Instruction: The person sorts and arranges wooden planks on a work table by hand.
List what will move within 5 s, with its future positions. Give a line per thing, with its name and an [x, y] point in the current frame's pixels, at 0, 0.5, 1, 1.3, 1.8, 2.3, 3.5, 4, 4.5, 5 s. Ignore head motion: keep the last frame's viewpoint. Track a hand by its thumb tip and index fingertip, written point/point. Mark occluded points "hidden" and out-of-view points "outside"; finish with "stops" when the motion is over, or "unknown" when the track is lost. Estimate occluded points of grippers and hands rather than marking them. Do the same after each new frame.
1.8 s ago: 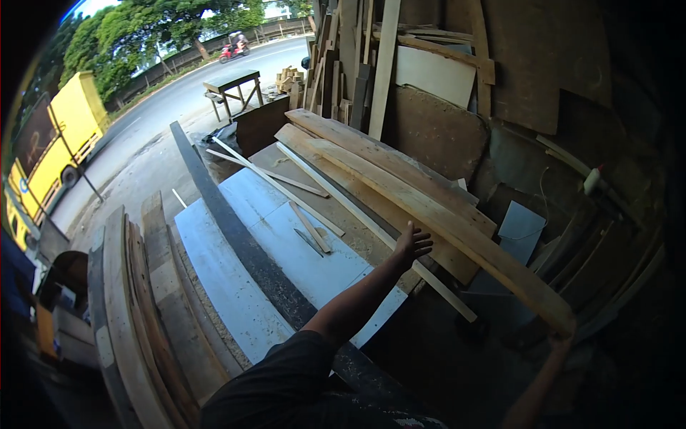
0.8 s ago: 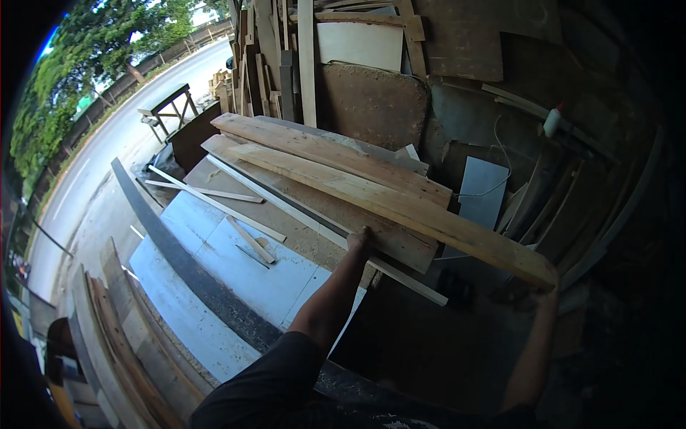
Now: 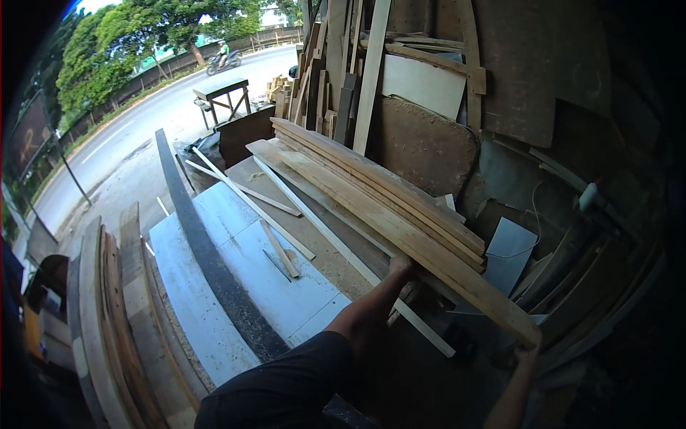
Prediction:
light tan wooden plank: [394, 227] [370, 219] [360, 207] [356, 196] stops
weathered wide plank with pale patches: [144, 311] [144, 311] [144, 311] [144, 311] [144, 311] [135, 368] [150, 403] [176, 422] [192, 422] [210, 410]
left hand: [416, 263]/[408, 260] [379, 256]/[387, 265] [343, 322]/[352, 328] [214, 344]/[228, 346] outside outside outside outside outside outside
right hand: [537, 325]/[531, 323] [496, 293]/[487, 293] [482, 293]/[479, 298] [452, 307]/[456, 300] outside/[239, 424] outside outside outside outside outside

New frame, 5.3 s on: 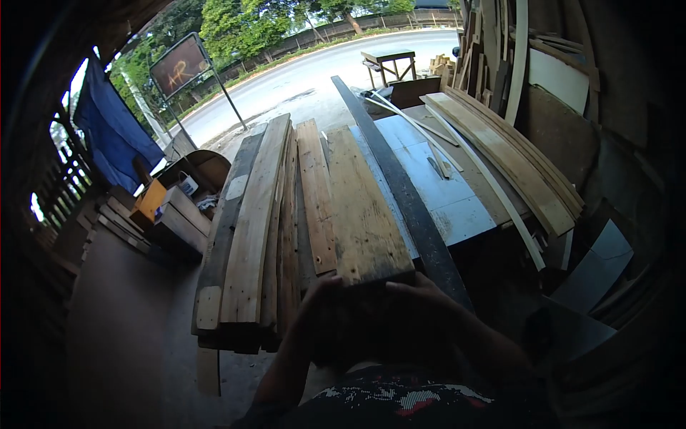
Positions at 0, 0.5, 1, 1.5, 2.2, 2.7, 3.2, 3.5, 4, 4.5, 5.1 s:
weathered wide plank with pale patches: [357, 193] [341, 173] [341, 170] [359, 164] [358, 161] [377, 192] [432, 225] [457, 209] [364, 66] [338, 109] [494, 256]
left hand: [336, 279]/[353, 278] [289, 215]/[323, 221] [281, 212]/[321, 213] [294, 207]/[337, 215] [279, 200]/[330, 205] [369, 269]/[379, 277] [399, 246]/[382, 214] [427, 216]/[425, 203] [257, 19]/[262, 21] [211, 47]/[223, 42] [471, 233]/[479, 240]
right hand: [391, 285]/[381, 279] [372, 241]/[360, 222] [372, 241]/[357, 214] [382, 233]/[369, 211] [371, 226]/[361, 205] [426, 249]/[413, 253] [543, 354]/[564, 325] unknown

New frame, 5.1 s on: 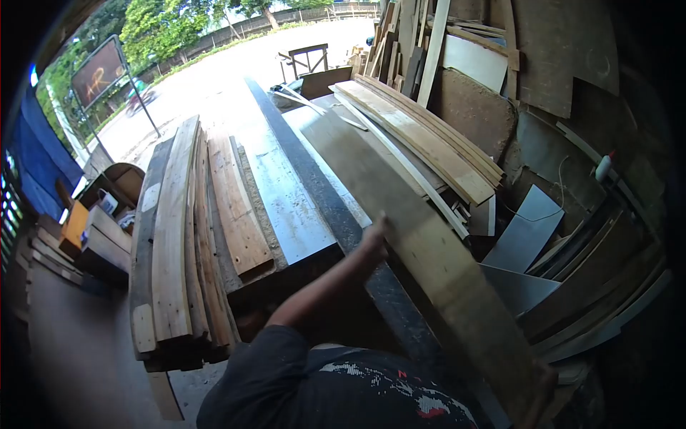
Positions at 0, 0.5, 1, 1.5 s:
weathered wide plank with pale patches: [413, 231] [434, 278] [418, 273] [416, 270]
left hand: [383, 210]/[393, 216] [419, 271]/[409, 266] [427, 265]/[424, 249] [425, 260]/[423, 245]
right hand: [531, 363]/[534, 376] [511, 372]/[516, 383] [507, 378]/[512, 389] [508, 377]/[511, 388]

